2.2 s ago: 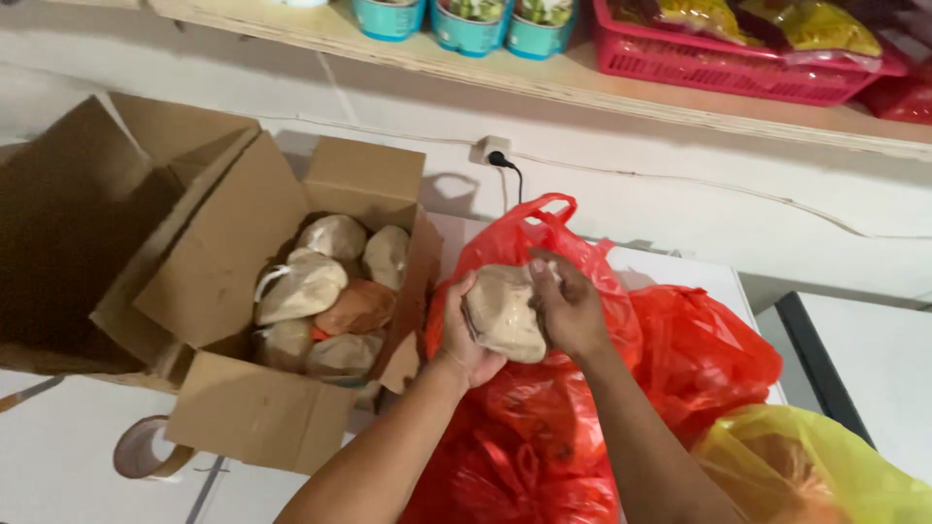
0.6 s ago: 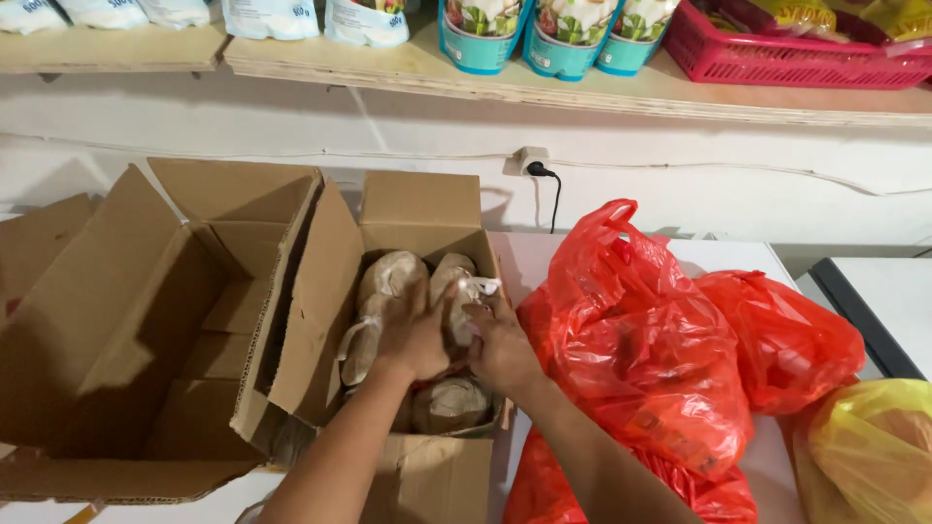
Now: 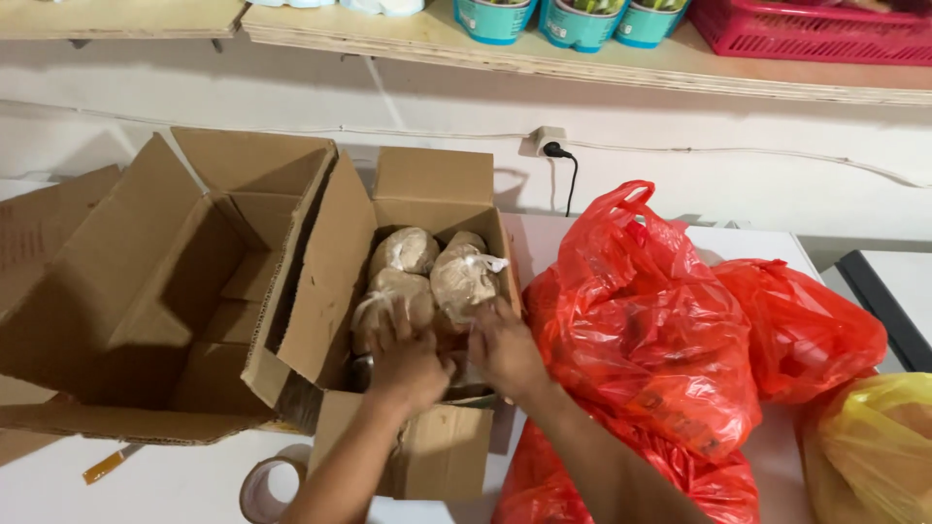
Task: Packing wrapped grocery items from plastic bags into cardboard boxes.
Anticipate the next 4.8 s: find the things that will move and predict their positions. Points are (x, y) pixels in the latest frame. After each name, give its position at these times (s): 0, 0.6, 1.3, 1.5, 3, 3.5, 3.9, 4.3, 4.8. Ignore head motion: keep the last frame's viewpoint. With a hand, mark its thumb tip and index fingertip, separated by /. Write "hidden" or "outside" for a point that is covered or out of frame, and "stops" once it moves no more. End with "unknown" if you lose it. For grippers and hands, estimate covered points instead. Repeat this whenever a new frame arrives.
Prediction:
yellow plastic bag: (874, 451) (874, 451) (902, 496) (894, 495) (826, 450) (812, 446) (851, 466) (784, 438) (824, 423)
small purple cloth: hidden hidden hidden hidden outside outside outside (926, 449) (836, 476)
left hand: (450, 368)/(436, 312) (567, 384)/(558, 362) (803, 392)/(731, 402) (791, 386)/(752, 407) (828, 497)/(807, 514) (805, 432)/(738, 381) (882, 463)/(850, 452) (857, 490)/(822, 489) (760, 406)/(731, 405)
right hand: (481, 330)/(468, 308) (581, 356)/(588, 353) (881, 389)/(870, 354) (850, 394)/(845, 373) (915, 498)/outside outside/(921, 379) outside (811, 433)/(796, 421) (828, 433)/(840, 427)

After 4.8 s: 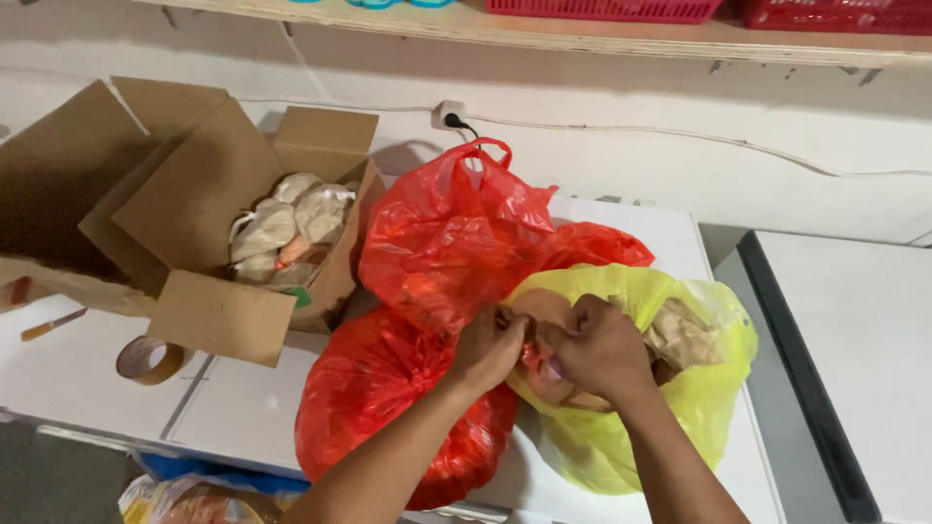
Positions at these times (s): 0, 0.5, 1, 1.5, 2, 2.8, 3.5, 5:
round orange wrapped packet: (542, 338) (304, 233) (192, 196) (236, 252) (240, 258) (217, 263) stops
oblong beige wrapped packet: hidden hidden (550, 313) (550, 313) (550, 313) hidden hidden (366, 224)
small purple cloth: (553, 370) (467, 259) (335, 268) (315, 272) (297, 276) (435, 303) (554, 326) (388, 200)
left hand: (521, 319)/(511, 323) (384, 270)/(408, 248) (249, 209)/(259, 211) (289, 266)/(284, 236) (281, 254)/(272, 224) (564, 331)/(566, 319) (533, 328)/(538, 274) (310, 213)/(338, 209)
right hand: (541, 329)/(574, 334) (442, 221)/(448, 224) (342, 223)/(319, 222) (285, 299)/(314, 278) (288, 284)/(295, 247) (570, 339)/(582, 302) (556, 292)/(579, 291) (355, 200)/(372, 190)

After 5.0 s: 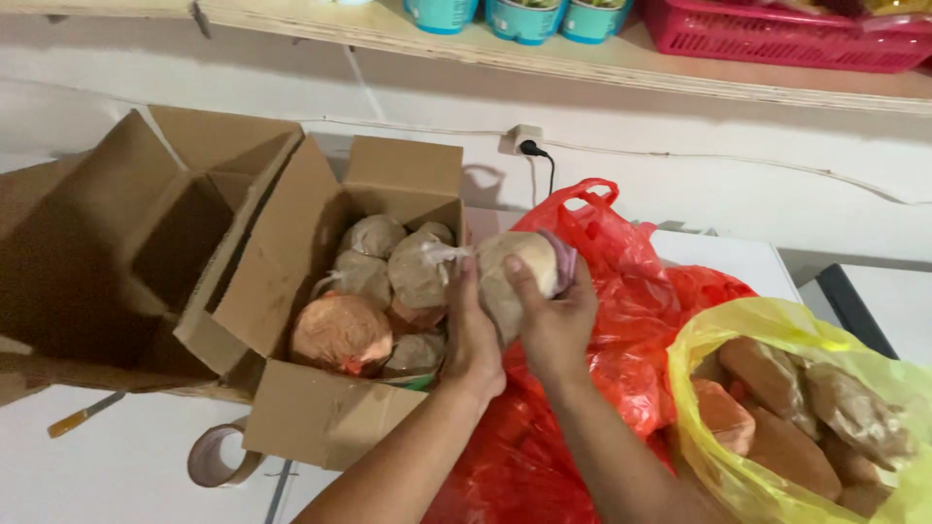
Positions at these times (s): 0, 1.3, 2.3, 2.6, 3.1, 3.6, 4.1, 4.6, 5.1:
oblong beige wrapped packet: (515, 279) (427, 295) (414, 291) (416, 298) (431, 314) (434, 307) (415, 305) stops
small purple cloth: (561, 259) hidden (473, 350) (466, 342) (475, 313) (471, 323) (629, 313) hidden hidden
left hand: (450, 266)/(471, 256) (424, 299)/(434, 284) (381, 302)/(450, 275) (431, 275)/(434, 249) (453, 311)/(456, 249) (443, 296)/(433, 254) (558, 321)/(546, 278) (710, 422)/(690, 419) (715, 444)/(695, 416)
right hand: (525, 260)/(532, 242) (480, 262)/(488, 294) (461, 293)/(469, 306) (450, 316)/(457, 295) (460, 295)/(474, 265) (451, 327)/(469, 274) (618, 317)/(614, 316) (685, 371)/(693, 364) (682, 345)/(679, 340)

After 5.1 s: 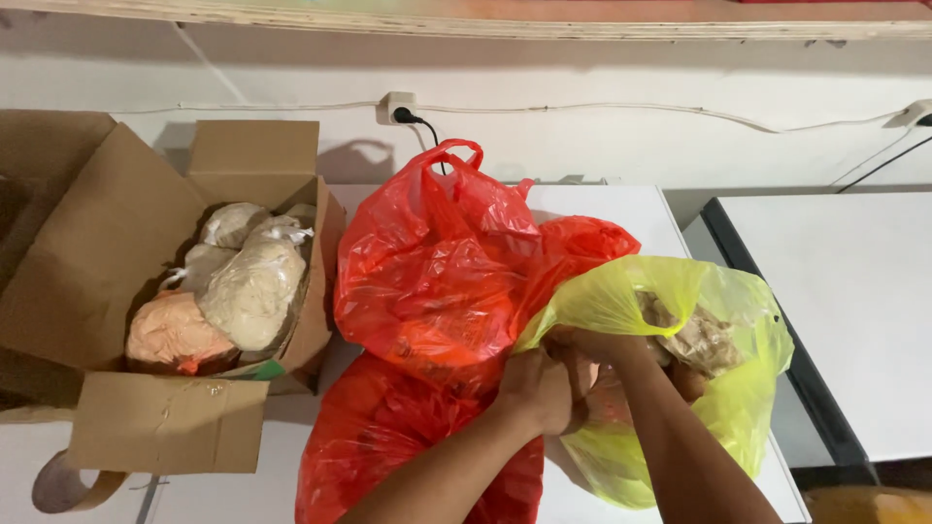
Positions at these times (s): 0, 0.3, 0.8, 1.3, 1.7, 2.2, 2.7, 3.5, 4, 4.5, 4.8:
flat orange wrapped packet: hidden (554, 337) (582, 365) (446, 324) (375, 254) (284, 245) (247, 191) (292, 212) (284, 214) (260, 208) (260, 208)
small purple cloth: hidden hidden hidden (512, 310) (424, 299) (370, 275) (327, 256) (320, 261) (333, 258) (508, 300) (633, 387)
left hand: (580, 401)/(566, 377) (566, 359)/(556, 348) (554, 361)/(539, 354) (429, 294)/(431, 288) (357, 268)/(367, 231) (259, 214)/(240, 204) (243, 189)/(228, 138) (313, 238)/(319, 189) (303, 214)/(290, 193) (472, 294)/(478, 280) (580, 364)/(583, 362)
right hand: (556, 308)/(558, 304) (580, 308)/(576, 310) (584, 345)/(589, 322) (496, 315)/(507, 294) (436, 243)/(438, 234) (325, 243)/(312, 247) (302, 259)/(312, 244) (300, 260)/(311, 240) (316, 262)/(319, 239) (489, 310)/(493, 314) (595, 366)/(596, 362)

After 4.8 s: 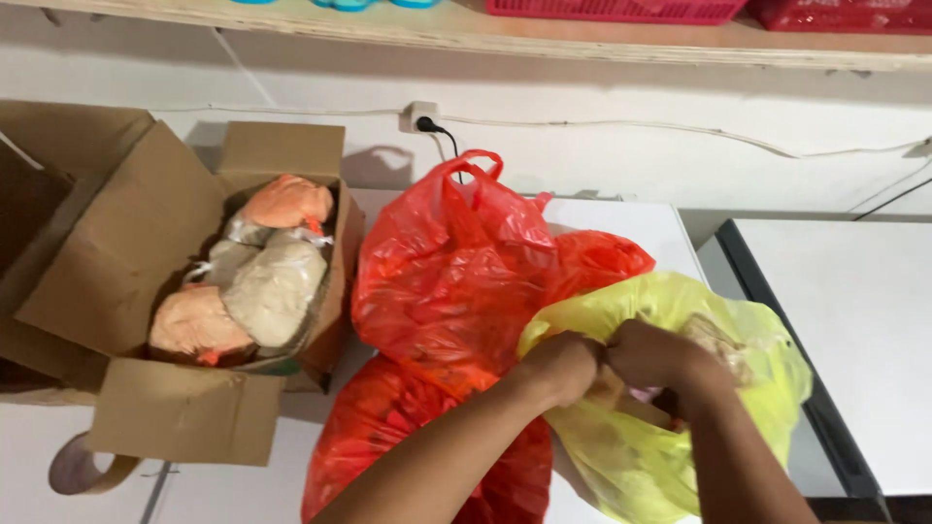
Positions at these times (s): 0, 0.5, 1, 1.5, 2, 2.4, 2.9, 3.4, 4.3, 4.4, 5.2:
peach wrapped packet with orange knot: hidden (614, 391) (620, 387) (453, 272) (355, 291) (251, 261) (234, 235) (247, 178) (248, 191) (233, 190) (228, 204)
small purple cloth: (645, 392) (611, 354) (575, 316) (538, 276) (432, 289) (323, 262) (306, 253) (299, 209) (338, 237) (348, 216) (373, 282)
left hand: (592, 367)/(596, 366) (568, 390)/(563, 373) (614, 380)/(606, 365) (415, 253)/(459, 262) (333, 242)/(359, 239) (233, 201)/(239, 202) (252, 288)/(255, 227) (249, 203)/(236, 174) (296, 214)/(269, 167) (295, 223)/(268, 176) (299, 275)/(283, 248)
right hand: (608, 369)/(609, 365) (572, 345)/(583, 344) (636, 301)/(617, 298) (535, 254)/(514, 253) (417, 229)/(409, 243) (305, 242)/(316, 245) (308, 273)/(279, 201) (275, 186)/(300, 192) (340, 245)/(338, 213) (346, 240)/(339, 212) (360, 274)/(369, 257)

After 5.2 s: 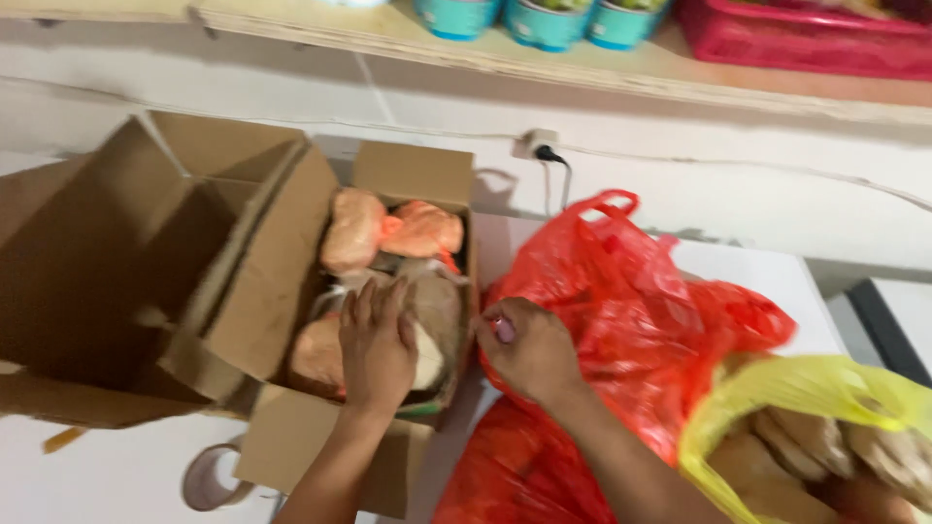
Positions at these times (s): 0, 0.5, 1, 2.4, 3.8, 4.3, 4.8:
large cream wrapped packet: hidden hidden hidden (765, 413) (476, 258) (463, 265) (414, 286)
small purple cloth: (501, 327) (779, 462) hidden (704, 307) hidden hidden (463, 317)
left hand: (424, 312)/(410, 283) (700, 445)/(700, 440) (692, 454)/(670, 419) (767, 364)/(759, 339) (526, 321)/(436, 205) (477, 323)/(420, 213) (402, 347)/(419, 241)
right hand: (489, 318)/(497, 300) (729, 424)/(742, 435) (687, 426)/(680, 407) (842, 339)/(787, 315) (490, 287)/(470, 266) (486, 270)/(470, 258) (439, 243)/(453, 273)

